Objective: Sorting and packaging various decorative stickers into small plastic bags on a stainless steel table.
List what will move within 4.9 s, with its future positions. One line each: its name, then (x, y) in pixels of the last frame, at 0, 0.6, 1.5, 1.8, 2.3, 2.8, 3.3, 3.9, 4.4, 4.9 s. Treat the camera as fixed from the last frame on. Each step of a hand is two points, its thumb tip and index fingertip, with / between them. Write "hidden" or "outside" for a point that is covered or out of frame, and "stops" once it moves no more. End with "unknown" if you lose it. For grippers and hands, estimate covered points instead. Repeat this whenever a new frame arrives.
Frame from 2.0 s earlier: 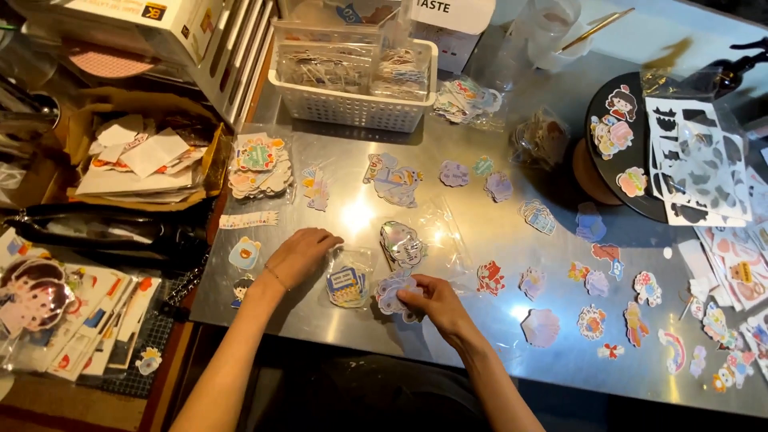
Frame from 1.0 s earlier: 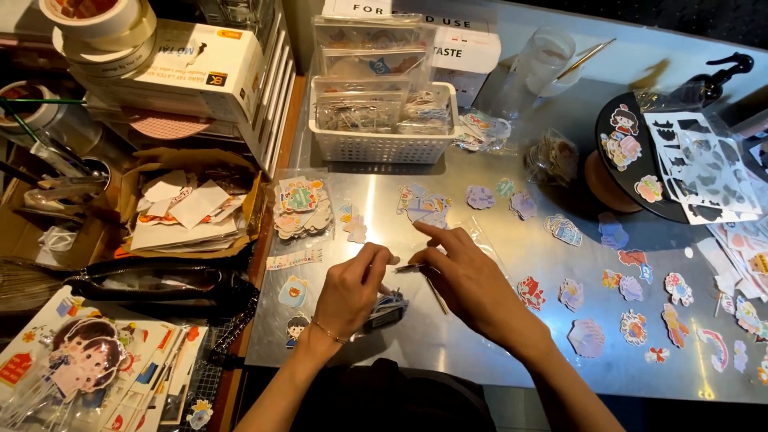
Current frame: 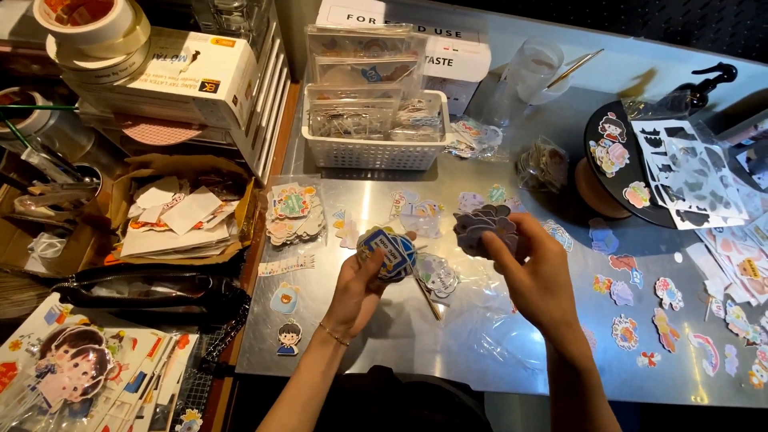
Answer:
plastic bag of blue stickers: (386, 253) (381, 247) (379, 259) (381, 261) (390, 273) (379, 266) (382, 272) (382, 266) (384, 267) (375, 268)
stack of lavender stickers: (485, 230) (436, 225) (418, 248) (417, 250) (422, 256) (415, 246) (430, 242) (430, 248) (423, 243) (397, 248)
left hand: (383, 243)/(400, 238) (373, 243)/(389, 241) (368, 249)/(389, 244) (370, 250)/(388, 226) (374, 244)/(407, 226) (380, 254)/(396, 222) (379, 274)/(377, 256) (380, 275)/(373, 256) (397, 287)/(392, 238) (375, 260)/(380, 233)
right hand: (489, 237)/(494, 227) (445, 234)/(441, 218) (430, 248)/(418, 247) (425, 248)/(419, 238) (424, 244)/(422, 236) (422, 243)/(424, 217) (422, 248)/(422, 227) (424, 256)/(431, 237) (416, 252)/(421, 230) (455, 214)/(447, 204)

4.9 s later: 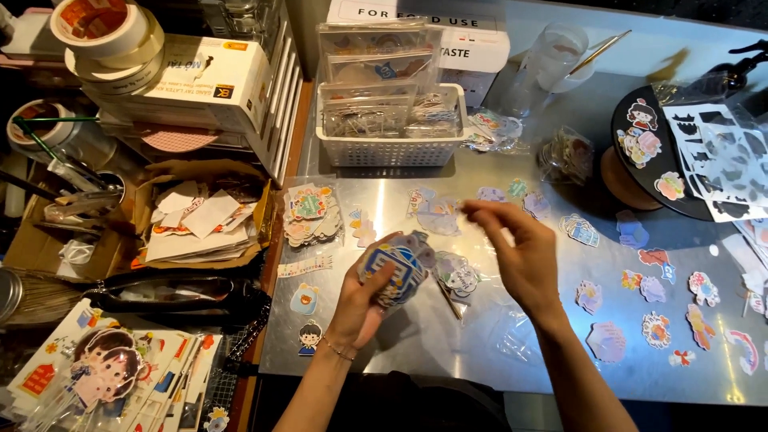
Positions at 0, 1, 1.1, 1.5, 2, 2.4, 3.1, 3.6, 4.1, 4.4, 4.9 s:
plastic bag of blue stickers: (394, 270) (445, 307) (445, 312) (429, 323) (399, 359) (406, 330) stops
small clear plastic bag: (521, 336) (521, 336) (521, 336) (521, 336) (521, 336) (521, 336) (568, 358) (552, 320) (545, 317) (572, 316) (615, 285)
stack of seashell stickers: (607, 342) (607, 342) (607, 342) (607, 342) (607, 342) (607, 342) (607, 342) (604, 340) (593, 404) (600, 371) (615, 307)
left hand: (394, 263)/(397, 234) (418, 249)/(433, 231) (415, 254)/(427, 241) (418, 276)/(401, 264) (393, 321)/(381, 304) (397, 302)/(389, 283) (576, 378)/(530, 311) (530, 292)/(522, 270) (522, 295)/(524, 279) (549, 285)/(558, 276) (610, 268)/(582, 248)
right hand: (475, 215)/(466, 205) (468, 252)/(455, 253) (469, 256)/(457, 265) (450, 278)/(434, 282) (428, 326)/(424, 295) (591, 326)/(579, 313) (640, 359)/(645, 369) (665, 343)/(651, 331) (645, 406)/(627, 385) (723, 361)/(712, 345) (714, 318)/(703, 310)

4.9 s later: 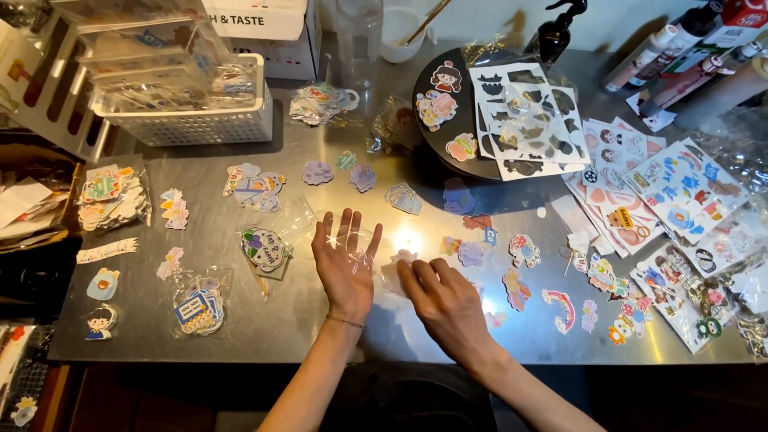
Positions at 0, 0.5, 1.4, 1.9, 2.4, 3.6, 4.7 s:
small clear plastic bag: (358, 246) (349, 227) (341, 211) (276, 232) (105, 265) (33, 293) (131, 268)
stack of seashell stickers: (401, 271) (415, 245) (369, 212) (358, 222) (231, 240) (108, 276) (175, 269)
left hand: (320, 226)/(330, 211) (306, 197)/(338, 202) (314, 212)/(313, 208) (241, 227)/(255, 206) (40, 287)/(74, 249) (66, 302)/(79, 277) (116, 265)/(131, 253)
right hand: (419, 270)/(408, 262) (413, 242)/(429, 266) (389, 224)/(385, 222) (327, 225)/(336, 232) (164, 248)/(181, 252) (54, 294)/(28, 268) (297, 188)/(294, 189)

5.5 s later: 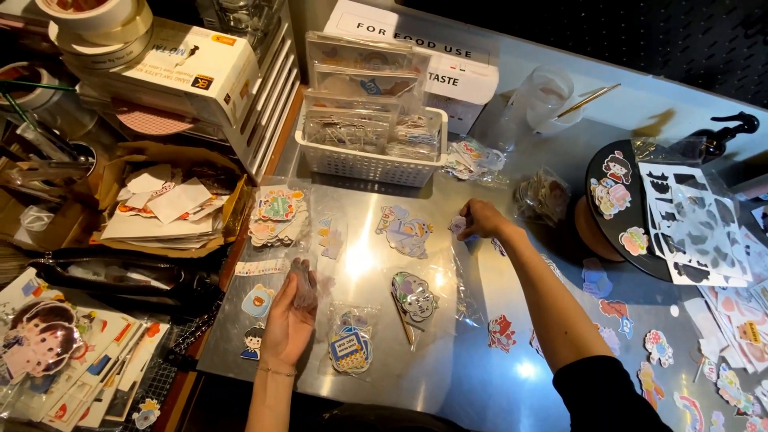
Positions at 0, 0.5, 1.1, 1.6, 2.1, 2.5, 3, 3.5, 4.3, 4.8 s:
small clear plastic bag: (302, 283) hidden hidden (250, 320) (244, 336) (243, 352) (336, 370) (528, 315) (517, 321) (452, 300)
stack of seashell stickers: (305, 286) hidden hidden (253, 328) (255, 339) (247, 360) (343, 393) hidden hidden (445, 299)
stack of purple lettered stickers: (460, 226) (460, 220) (476, 196) (402, 273) (348, 342) (351, 358) (414, 377) (608, 334) (585, 348) (497, 293)
left hand: (292, 279)/(301, 263) outside outside (252, 327)/(229, 313) (256, 313)/(254, 299) (252, 327)/(266, 319) (308, 381)/(342, 322) (561, 325)/(545, 302) (536, 318)/(522, 308) (497, 308)/(500, 289)
right hand: (459, 241)/(463, 216) (457, 233)/(461, 206) (463, 196)/(474, 189) (402, 264)/(391, 260) (336, 343)/(346, 323) (342, 349)/(336, 341) (396, 382)/(401, 367) (589, 318)/(597, 305) (576, 348)/(579, 336) (494, 297)/(497, 295)

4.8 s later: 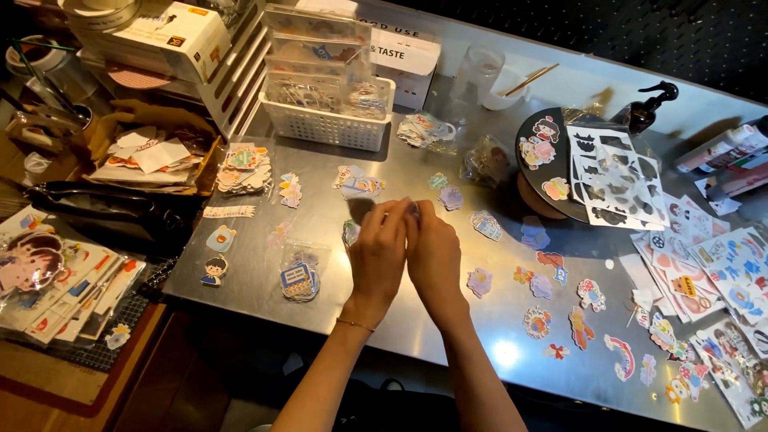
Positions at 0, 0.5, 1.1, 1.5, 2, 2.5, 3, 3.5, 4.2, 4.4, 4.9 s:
small clear plastic bag: (367, 211) (442, 217) (484, 276) (480, 301) (501, 324) (490, 325) (472, 321) (389, 278) (322, 272) (371, 294) (352, 261)
stack of seashell stickers: (361, 210) (448, 207) (466, 263) (479, 305) (501, 327) (491, 331) (464, 322) hidden hidden hidden hidden
stack of purple lettered stickers: (412, 212) (456, 238) (488, 273) (512, 300) (553, 335) (523, 326) (481, 324) (389, 277) (324, 277) (370, 296) (351, 263)
left hand: (405, 218)/(408, 202) (439, 264)/(450, 241) (519, 299)/(519, 292) (492, 302)/(483, 278) (511, 319)/(505, 307) (507, 327)/(495, 313) (480, 330)/(469, 316) (399, 280)/(399, 267) (321, 284)/(331, 267) (367, 291)/(376, 287) (343, 254)/(351, 253)
right hand: (410, 216)/(416, 218) (453, 242)/(455, 236) (490, 299)/(487, 283) (511, 303)/(510, 293) (553, 333)/(550, 333) (530, 320)/(525, 333) (498, 328)/(496, 321) (488, 267)/(463, 267) (448, 219)/(443, 208) (446, 235)/(438, 221) (395, 271)/(391, 257)

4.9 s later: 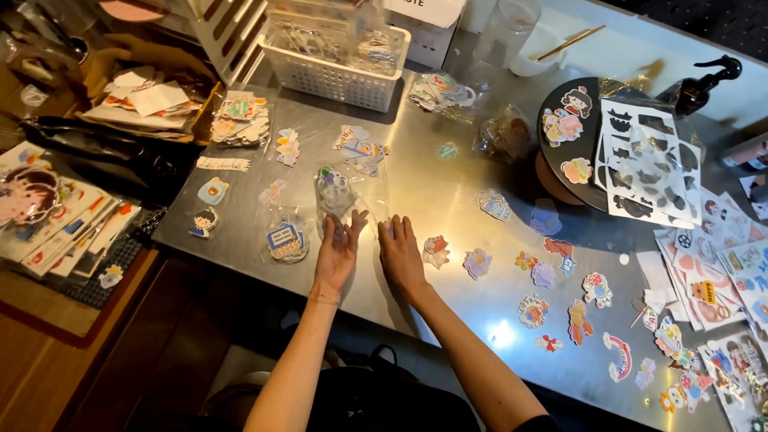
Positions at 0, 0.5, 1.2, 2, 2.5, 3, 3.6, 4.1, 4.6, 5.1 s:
small clear plastic bag: (338, 226) (332, 249) (377, 234) (345, 193) (393, 202) (376, 291) (170, 218) (113, 239) (44, 257) outside
stack of purple lettered stickers: (337, 228) (331, 251) (375, 241) (348, 205) (395, 216) (380, 312) (182, 227) (123, 252) (70, 275) (22, 304)
stack of purple floral stickers: hidden hidden (410, 249) (394, 200) (484, 135) (431, 226) (426, 242) (413, 282) (163, 203) (153, 223)
left hand: (330, 218)/(338, 217) (328, 240)/(329, 236) (367, 219)/(381, 221) (330, 193)/(342, 189) (391, 212)/(399, 206) (393, 313)/(378, 247) (166, 215)/(185, 212) (90, 238)/(137, 221) (31, 259)/(92, 245) outside/(47, 274)
right hand: (384, 241)/(381, 226) (380, 339)/(376, 312) (412, 260)/(406, 252) (395, 189)/(385, 190) (488, 146)/(483, 71) (444, 232)/(413, 202) (633, 412)/(557, 366) (453, 331)/(322, 192) (158, 216)/(136, 144) (147, 234)/(123, 182)

